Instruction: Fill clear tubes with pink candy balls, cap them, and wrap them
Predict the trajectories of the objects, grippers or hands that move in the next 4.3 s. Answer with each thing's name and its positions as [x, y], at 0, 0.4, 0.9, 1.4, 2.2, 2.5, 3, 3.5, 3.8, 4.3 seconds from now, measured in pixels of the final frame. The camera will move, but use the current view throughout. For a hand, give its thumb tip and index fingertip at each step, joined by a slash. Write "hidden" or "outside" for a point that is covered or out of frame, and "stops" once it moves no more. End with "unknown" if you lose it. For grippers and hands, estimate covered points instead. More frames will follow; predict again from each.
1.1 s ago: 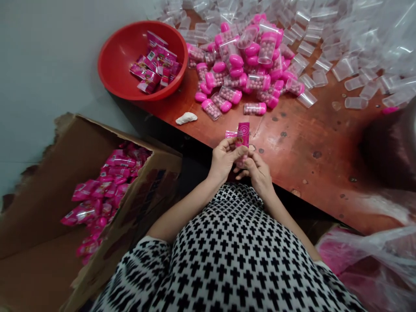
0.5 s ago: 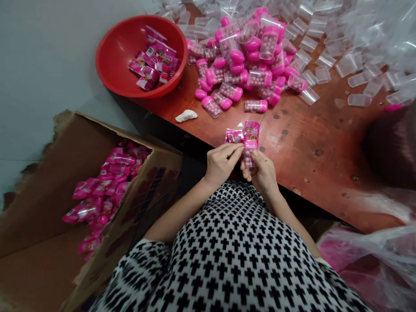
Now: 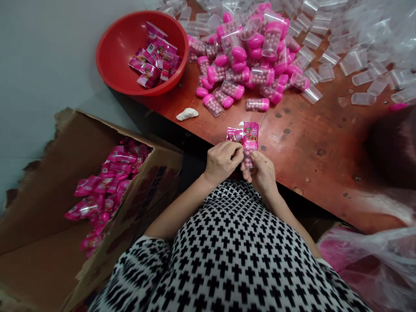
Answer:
pink-capped candy tube: [248, 157] [246, 159] [248, 151] [247, 156] [244, 159] [243, 157] [246, 156] [262, 134] [264, 130] [257, 133]
pink printed wrapper sleeve: [250, 135] [246, 138] [249, 129] [247, 135] [241, 138] [241, 136] [241, 135] [275, 110] [279, 110] [280, 107]
left hand: [240, 149]/[243, 153] [237, 153]/[238, 158] [254, 183]/[253, 187] [246, 144]/[248, 154] [247, 148]/[245, 160] [245, 141]/[245, 156] [247, 142]/[247, 150] [266, 139]/[264, 133] [260, 128]/[257, 133] [262, 128]/[261, 131]
right hand: [251, 151]/[245, 156] [249, 154]/[243, 160] [254, 146]/[247, 153] [252, 151]/[246, 156] [249, 153]/[242, 161] [249, 153]/[242, 157] [252, 145]/[256, 140] [278, 105]/[269, 115] [285, 105]/[276, 117] [281, 107]/[274, 126]

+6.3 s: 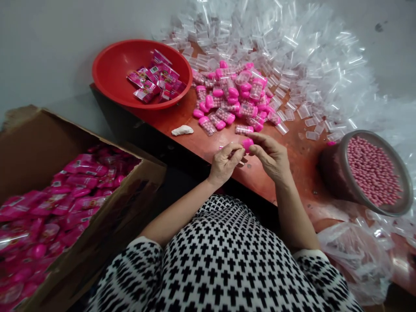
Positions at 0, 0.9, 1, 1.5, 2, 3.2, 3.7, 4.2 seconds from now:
pink-capped candy tube: [244, 148] [245, 156] [245, 157] [247, 161] [248, 157] [276, 147] [276, 157] [275, 170]
left hand: [245, 151]/[244, 151] [248, 162]/[247, 158] [248, 163]/[247, 158] [250, 166]/[250, 168] [253, 159]/[251, 156] unknown
right hand: [250, 147]/[248, 135] [251, 157]/[244, 149] [250, 160]/[243, 151] [251, 164]/[243, 154] [240, 172]/[248, 146] [271, 152]/[277, 148] [290, 159]/[296, 152] [279, 167]/[280, 156]

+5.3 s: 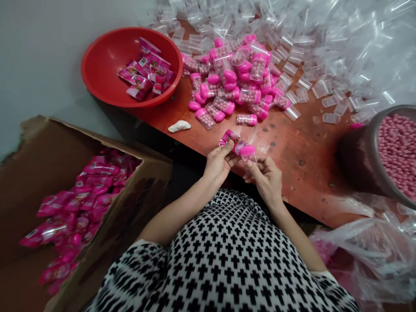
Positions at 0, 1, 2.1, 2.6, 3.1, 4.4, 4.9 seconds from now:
pink-capped candy tube: [248, 157] [248, 154] [249, 154] [244, 154] [114, 159] hidden hidden
pink printed wrapper sleeve: [230, 140] [241, 137] [245, 140] [243, 147] [112, 159] hidden hidden
left hand: [235, 138]/[232, 145] [252, 145]/[248, 148] [255, 149]/[249, 156] [252, 155]/[246, 160] [136, 154]/[155, 145] [233, 151]/[236, 150] [229, 149]/[226, 137]
right hand: [247, 162]/[251, 161] [246, 161]/[248, 160] [247, 160]/[249, 159] [246, 166]/[249, 159] [248, 155]/[252, 155] [243, 155]/[247, 158] [235, 142]/[242, 135]

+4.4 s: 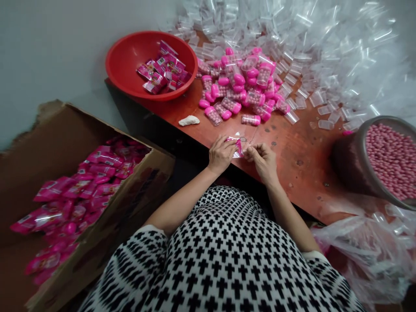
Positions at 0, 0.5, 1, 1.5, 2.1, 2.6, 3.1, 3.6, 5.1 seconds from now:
pink-capped candy tube: [251, 120] [251, 120] [249, 118] [257, 136] [235, 152] [233, 150] [235, 148] [236, 149] [240, 149]
pink printed wrapper sleeve: [235, 146] [235, 137] [228, 139] [218, 135] [217, 137] [226, 133] [229, 130] [233, 130] [241, 130]
left hand: [237, 147]/[239, 146] [235, 141]/[233, 132] [232, 144]/[227, 150] [222, 134]/[219, 141] [217, 133]/[218, 137] [227, 130]/[224, 138] [237, 136]/[232, 144] [242, 139]/[236, 147] [246, 143]/[242, 153]
right hand: [248, 147]/[250, 152] [241, 136]/[247, 131] [238, 121]/[241, 115] [266, 134]/[268, 130] [237, 154]/[240, 152] [231, 154]/[235, 152] [234, 152]/[236, 151] [237, 152]/[238, 152] [242, 152]/[242, 155]

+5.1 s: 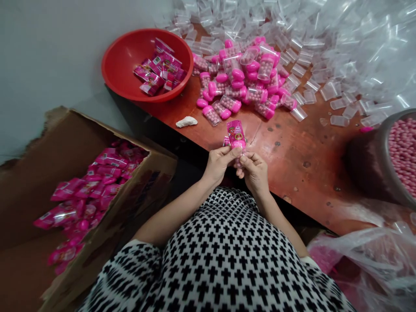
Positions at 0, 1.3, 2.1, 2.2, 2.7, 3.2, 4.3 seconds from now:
pink printed wrapper sleeve: [236, 133] [229, 146] hidden hidden hidden hidden hidden
pink-capped candy tube: hidden hidden hidden hidden hidden [275, 107] [231, 156]
pink printed wrapper sleeve: hidden hidden [234, 147] [234, 148] [237, 139] [229, 142] [215, 138]
left hand: [243, 148]/[240, 157] [238, 156]/[237, 159] [236, 151]/[239, 148] [235, 151]/[239, 149] [237, 148]/[233, 137] [232, 146]/[226, 151] [215, 137]/[215, 140]
right hand: [239, 157]/[241, 158] [237, 160]/[242, 157] [248, 153]/[250, 156] [248, 153]/[249, 156] [242, 141]/[247, 133] [264, 114]/[261, 109] [229, 162]/[236, 160]

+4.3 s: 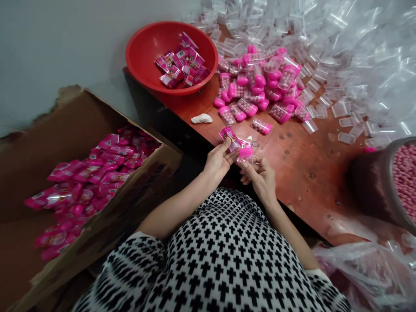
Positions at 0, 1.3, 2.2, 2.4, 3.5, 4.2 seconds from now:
pink-capped candy tube: [246, 158] [249, 149] [250, 152] [249, 153] hidden hidden
pink printed wrapper sleeve: [230, 139] [247, 134] [250, 141] [248, 143] hidden hidden
left hand: [231, 137]/[230, 140] [255, 146]/[250, 150] [257, 154]/[249, 160] [257, 153]/[251, 160] [202, 119]/[194, 109] [245, 157]/[245, 149]
right hand: [244, 163]/[249, 163] [246, 157]/[251, 157] [250, 160]/[253, 160] [251, 159]/[253, 160] [252, 157]/[251, 162] [266, 158]/[264, 162]

